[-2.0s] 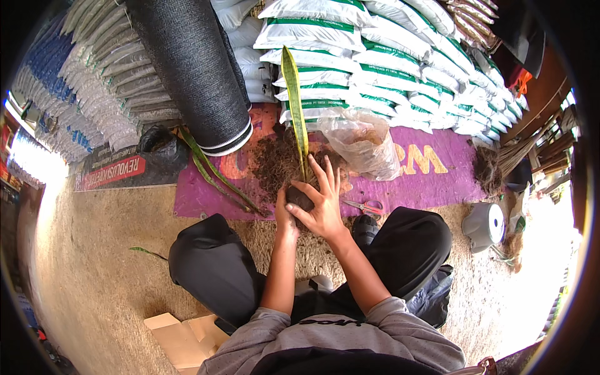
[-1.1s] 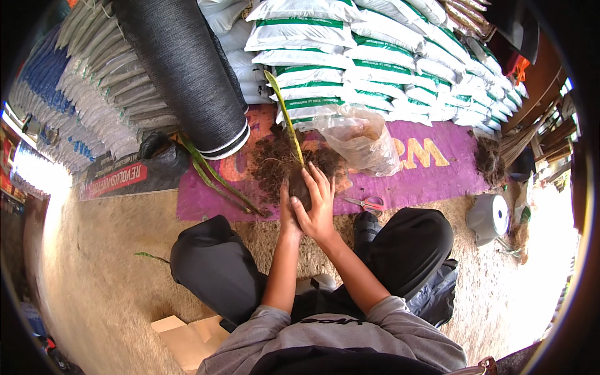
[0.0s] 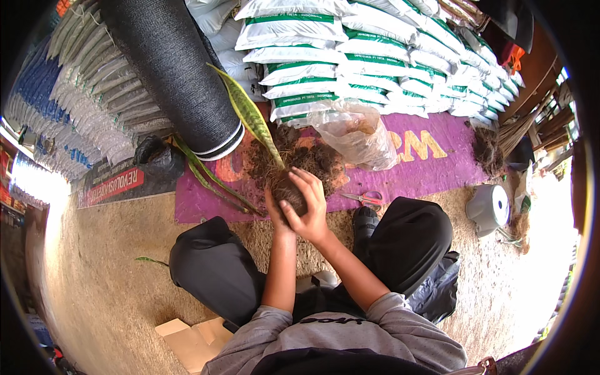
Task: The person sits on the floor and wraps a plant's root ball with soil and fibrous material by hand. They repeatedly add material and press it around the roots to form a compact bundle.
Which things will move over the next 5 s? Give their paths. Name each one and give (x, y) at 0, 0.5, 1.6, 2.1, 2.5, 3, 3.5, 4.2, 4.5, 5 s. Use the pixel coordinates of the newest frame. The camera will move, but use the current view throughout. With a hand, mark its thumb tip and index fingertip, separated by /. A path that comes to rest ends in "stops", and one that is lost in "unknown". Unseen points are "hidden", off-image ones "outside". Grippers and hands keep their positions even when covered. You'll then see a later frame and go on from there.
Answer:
snake plant with soil root ball: (286, 187) (298, 183) (292, 186) (297, 190) (292, 190) (294, 186) (287, 191) (302, 179) (293, 184) (283, 192)
left hand: (264, 186)/(287, 173) (265, 184)/(288, 168) (265, 182)/(286, 172) (278, 179)/(293, 171) (274, 181)/(287, 174) (267, 183)/(288, 170) (261, 185)/(283, 173) (269, 173)/(287, 161) (261, 171)/(295, 154) (260, 181)/(282, 170)
right hand: (284, 203)/(293, 173) (289, 197)/(309, 163) (294, 194)/(304, 167) (299, 190)/(307, 167) (299, 183)/(307, 165) (286, 201)/(303, 168) (331, 187)/(338, 152) (300, 193)/(321, 161) (292, 205)/(315, 163) (275, 214)/(285, 181)

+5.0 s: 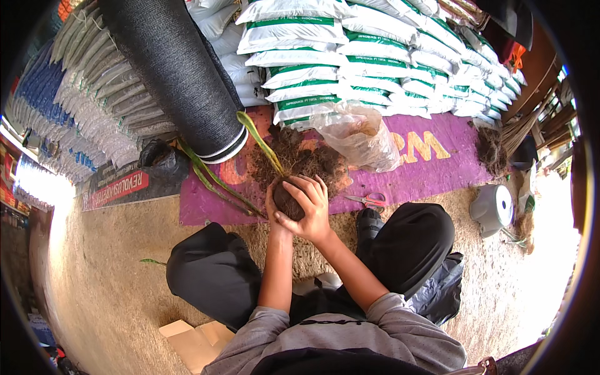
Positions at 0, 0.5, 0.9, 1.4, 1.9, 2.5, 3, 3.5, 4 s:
snake plant with soil root ball: (286, 194) (297, 187) (288, 192) (304, 186) (298, 190) (311, 186) (279, 199) (267, 197) (279, 201)
left hand: (264, 183)/(285, 172) (266, 172)/(287, 160) (270, 181)/(285, 173) (275, 171)/(294, 160) (266, 173)/(296, 162) (277, 178)/(297, 169) (264, 193)/(277, 184) (245, 192)/(261, 182) (259, 194)/(272, 186)
right hand: (278, 215)/(288, 182) (299, 191)/(308, 168) (287, 206)/(291, 183) (331, 177)/(317, 166) (319, 183)/(313, 165) (343, 175)/(323, 163) (279, 205)/(282, 183) (313, 195)/(314, 192) (329, 178)/(336, 167)

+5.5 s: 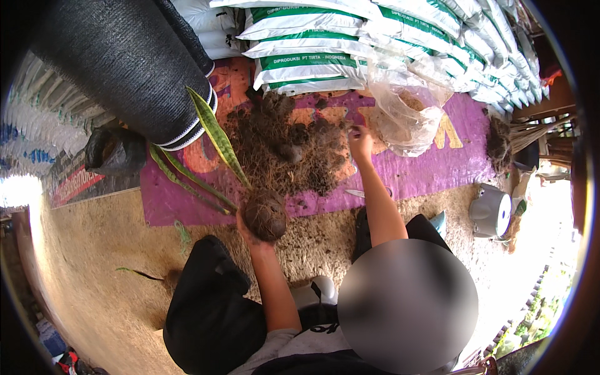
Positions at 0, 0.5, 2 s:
clear plastic bag of coconut fiber: (405, 111) (387, 118) (387, 118)
right hand: (350, 136)/(358, 122) (329, 145)/(324, 134) (292, 159)/(290, 143)

